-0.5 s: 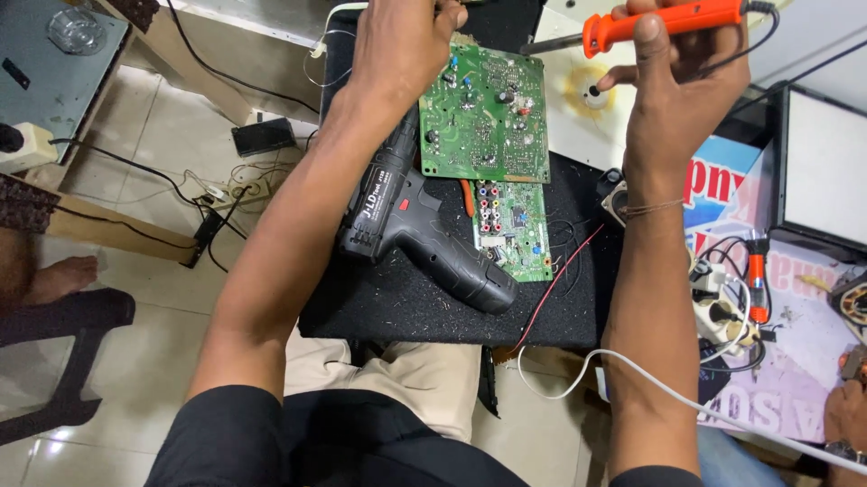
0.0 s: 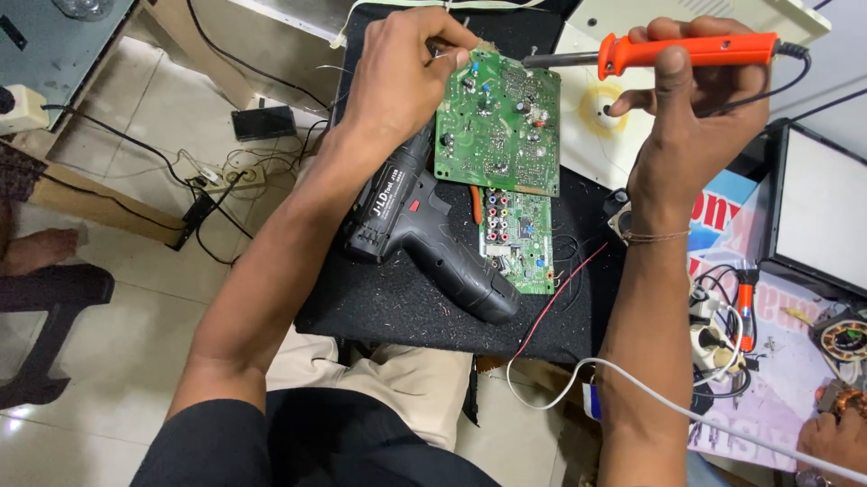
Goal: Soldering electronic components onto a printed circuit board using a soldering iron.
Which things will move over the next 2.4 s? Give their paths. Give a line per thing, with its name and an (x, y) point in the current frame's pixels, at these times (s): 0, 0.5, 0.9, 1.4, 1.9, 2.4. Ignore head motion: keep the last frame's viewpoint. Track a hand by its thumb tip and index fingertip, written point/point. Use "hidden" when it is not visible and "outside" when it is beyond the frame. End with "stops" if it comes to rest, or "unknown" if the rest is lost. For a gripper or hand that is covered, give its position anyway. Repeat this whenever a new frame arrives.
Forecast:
orange soldering iron: (653, 54) (627, 65) (608, 68) (598, 73) (595, 77) (568, 88)
left hand: (470, 55)/(476, 47) (451, 82)/(454, 64) (442, 83)/(443, 81) (442, 86)/(446, 85) (431, 86)/(438, 91) (428, 81)/(435, 79)
right hand: (671, 48)/(697, 35) (642, 60)/(668, 45) (620, 65)/(648, 46) (613, 68)/(637, 48) (608, 70)/(632, 51) (575, 81)/(595, 64)

